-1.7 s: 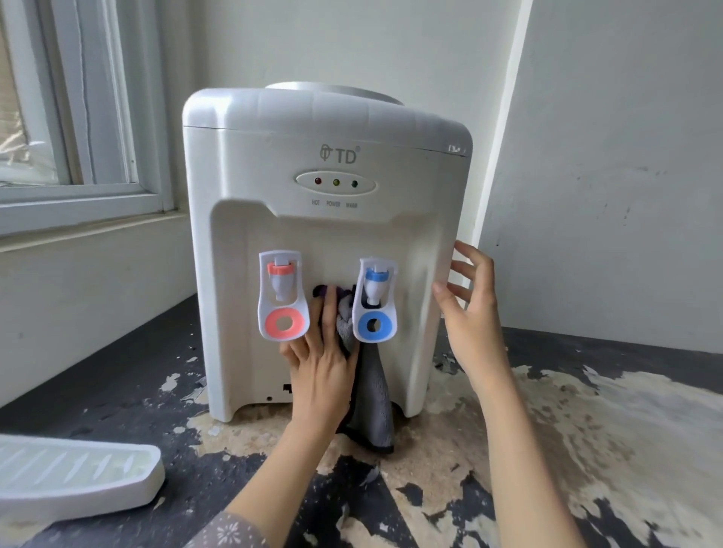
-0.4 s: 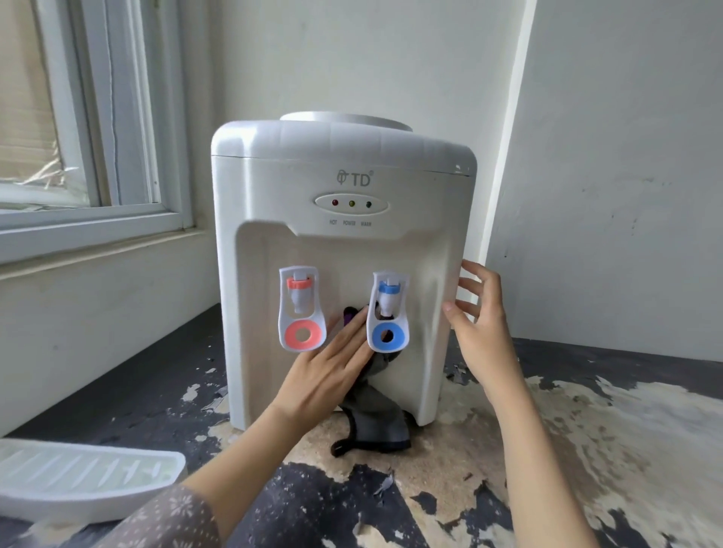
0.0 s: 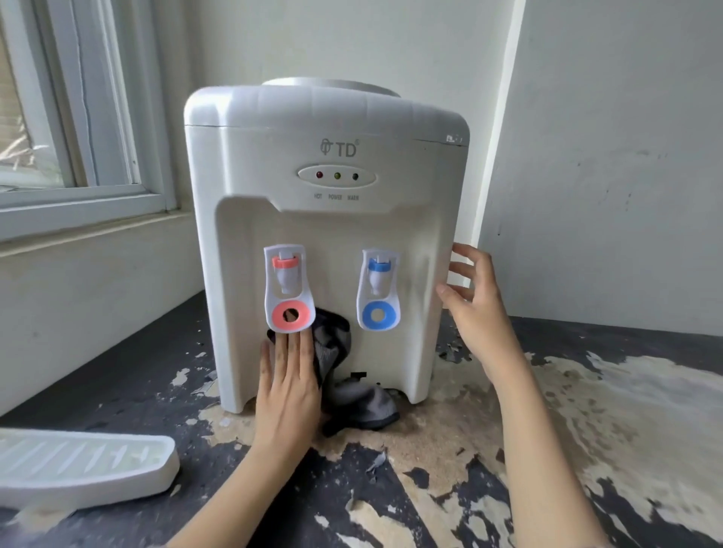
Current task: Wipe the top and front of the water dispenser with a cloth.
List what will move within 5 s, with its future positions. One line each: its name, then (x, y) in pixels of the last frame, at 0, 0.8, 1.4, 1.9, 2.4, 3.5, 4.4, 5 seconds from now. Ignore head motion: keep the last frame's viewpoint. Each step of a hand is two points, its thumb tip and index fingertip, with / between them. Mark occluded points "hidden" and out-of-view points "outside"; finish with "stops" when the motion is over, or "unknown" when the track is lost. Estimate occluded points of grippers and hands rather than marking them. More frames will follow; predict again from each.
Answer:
gray and purple cloth: (337, 375) (375, 389) (300, 422) (365, 421) (373, 378) (415, 421) (399, 395) (329, 370)
left hand: (296, 380)/(299, 319) (356, 402)/(384, 379) (285, 387)/(281, 377) (311, 380)/(304, 381) (256, 369)/(274, 367) (190, 369)/(193, 339) (213, 370)/(215, 334) (207, 371)/(215, 335)
right hand: (439, 282)/(450, 246) (436, 284)/(446, 251) (365, 364)/(357, 345) (389, 374)/(396, 379) (378, 298)/(392, 291) (430, 361)/(431, 345) (354, 362)/(380, 320) (283, 350)/(267, 306)

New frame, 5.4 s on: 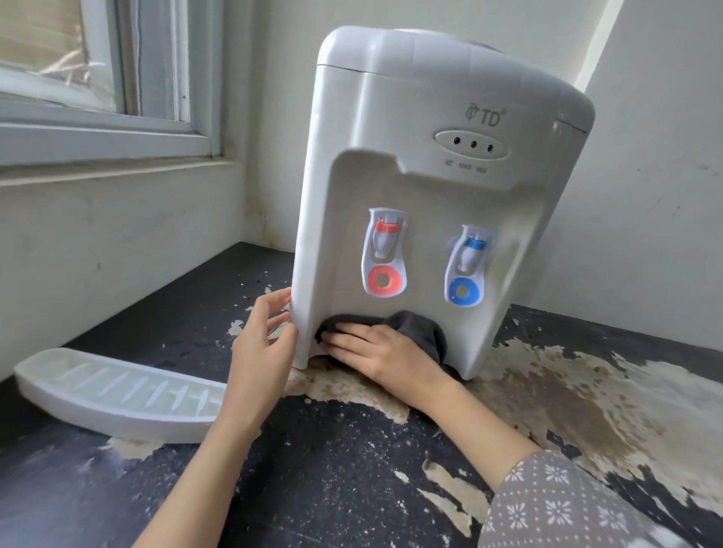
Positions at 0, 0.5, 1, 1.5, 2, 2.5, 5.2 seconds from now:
gray and purple cloth: (401, 339) (458, 379) (483, 408) (484, 378) (478, 416) (408, 348) (332, 309)
left hand: (287, 326)/(300, 290) (284, 324)/(300, 288) (285, 323)/(298, 291) (285, 323)/(297, 290) (283, 324)/(296, 291) (289, 307)/(299, 293) (261, 268)/(302, 265)
right hand: (356, 351)/(332, 348) (461, 380)/(445, 374) (505, 371)/(478, 364) (486, 366)/(469, 334) (483, 392)/(464, 382) (402, 308)/(379, 276) (307, 215)/(340, 177)

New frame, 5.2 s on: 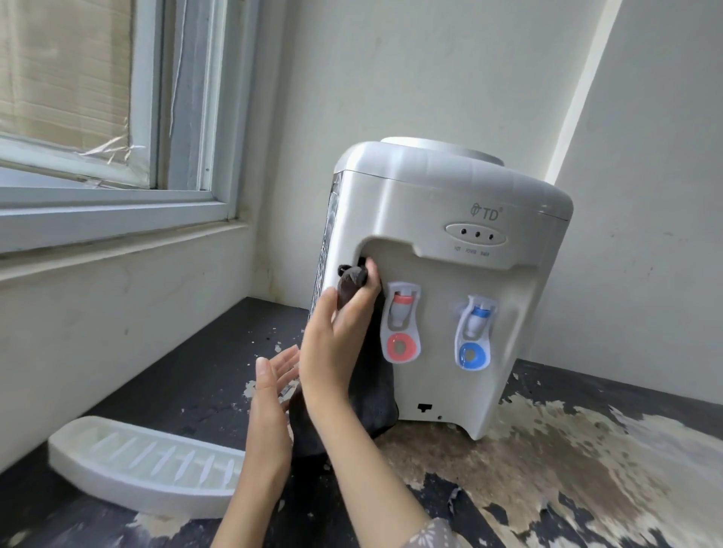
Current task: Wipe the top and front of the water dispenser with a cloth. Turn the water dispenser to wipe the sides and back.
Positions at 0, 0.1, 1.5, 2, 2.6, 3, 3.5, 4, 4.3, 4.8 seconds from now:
gray and purple cloth: (356, 379) (348, 386) (398, 401) (381, 429) (399, 419) (392, 428) (409, 436) (508, 477) (576, 484) (580, 479)
left hand: (287, 337)/(322, 332) (264, 349)/(305, 340) (282, 356)/(316, 351) (286, 355)/(321, 353) (311, 369)/(333, 360) (312, 361)/(340, 356) (313, 374)/(334, 364) (404, 398)/(418, 396) (454, 390)/(437, 416) (473, 356)/(437, 297)
right hand: (334, 293)/(361, 258) (337, 313)/(357, 274) (374, 378)/(364, 335) (331, 456)/(322, 417) (425, 428)/(410, 381) (376, 428)/(346, 410) (448, 419)/(434, 403) (564, 428)/(537, 410) (632, 427)/(588, 401) (491, 368)/(504, 341)

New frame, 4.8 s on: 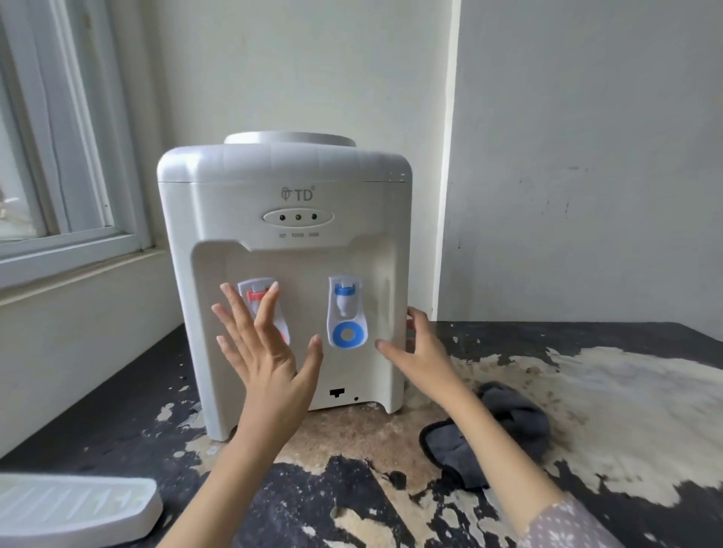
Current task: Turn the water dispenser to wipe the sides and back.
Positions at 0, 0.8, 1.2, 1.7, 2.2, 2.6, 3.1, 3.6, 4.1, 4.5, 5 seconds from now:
white water dispenser: (290, 279) (282, 286) (277, 281) (284, 278) (315, 269) (311, 282) stops
gray and purple cloth: (491, 432) (491, 432) (491, 432) (491, 432) (491, 432) (491, 432) (491, 432) (491, 432) (491, 432) (486, 437) (444, 413)
left hand: (319, 336)/(280, 285) (270, 304)/(216, 267) (215, 275)/(188, 250) (314, 152)/(237, 101) (370, 200)/(319, 143) (304, 199)/(247, 147) (233, 236)/(191, 200) (270, 376)/(205, 332) (276, 424)/(248, 371) (293, 424)/(287, 420) (366, 397)/(360, 379)
right hand: (379, 340)/(397, 310) (363, 364)/(389, 337) (316, 365)/(359, 329) (427, 301)/(422, 316) (416, 255)/(399, 273) (411, 268)/(404, 296) (411, 310)/(416, 304) (428, 417)/(421, 387) (499, 403)/(518, 398) (519, 396)/(528, 414) (448, 318)/(446, 361)

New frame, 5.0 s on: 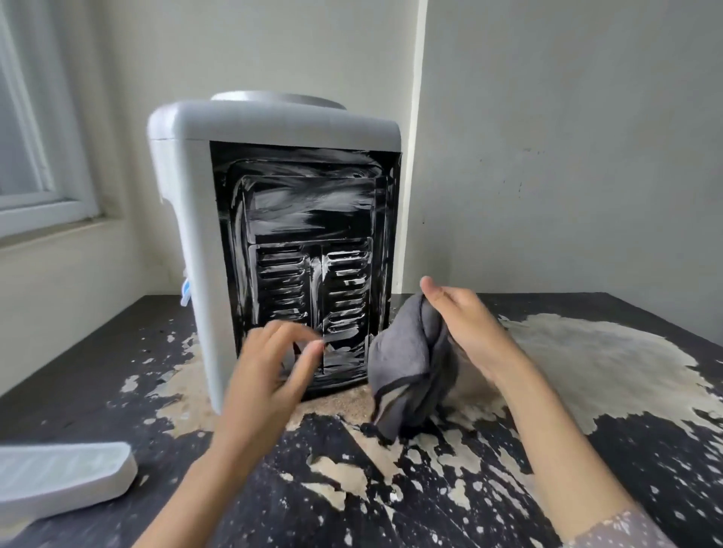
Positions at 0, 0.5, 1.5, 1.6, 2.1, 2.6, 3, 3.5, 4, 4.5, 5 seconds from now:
gray and purple cloth: (411, 364) (393, 312) (364, 348) (367, 345) (378, 306) (382, 320) (366, 284) (379, 256) (309, 256) (370, 244) (340, 265)
left hand: (343, 348)/(336, 335) (382, 242)/(389, 271) (382, 243)/(367, 279) (368, 238)/(349, 273) (369, 219)/(387, 256) (380, 232)/(386, 261) (317, 190)/(321, 175) (194, 115)/(219, 104) (164, 111)/(199, 97) (177, 118)/(199, 95) (159, 108)/(201, 93)
right hand: (416, 278)/(414, 318) (416, 234)/(417, 267) (429, 292)/(412, 303) (426, 293)/(401, 301) (398, 224)/(403, 203) (420, 250)/(404, 236) (402, 231)/(395, 195) (343, 194)/(377, 173) (262, 211)/(252, 177) (344, 220)/(334, 174) (339, 231)/(341, 188)

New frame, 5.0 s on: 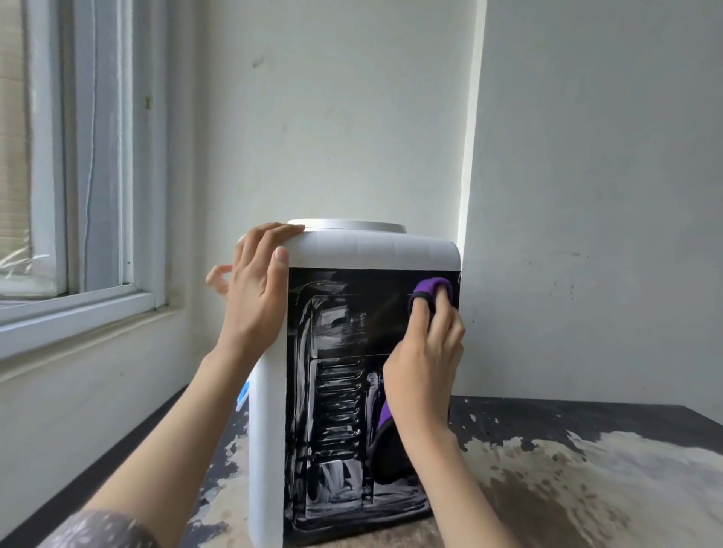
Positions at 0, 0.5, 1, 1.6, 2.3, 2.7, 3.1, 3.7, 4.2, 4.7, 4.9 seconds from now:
gray and purple cloth: (412, 384) (349, 393) (371, 382) (355, 378) (337, 411) (359, 467) (368, 410) (370, 465) (369, 421) (345, 436) (363, 462)
left hand: (273, 247)/(302, 227) (269, 248)/(295, 227) (253, 243)/(304, 232) (245, 234)/(309, 233) (247, 237)/(306, 233) (252, 241)/(307, 234) stops
right hand: (413, 349)/(415, 306) (301, 349)/(297, 320) (354, 334)/(363, 284) (333, 327)/(305, 299) (336, 325)/(311, 310) (350, 390)/(321, 380) (367, 328)/(348, 302) (363, 380)/(331, 369) (351, 342)/(327, 311) (343, 356)/(323, 323) (356, 373)/(331, 346)

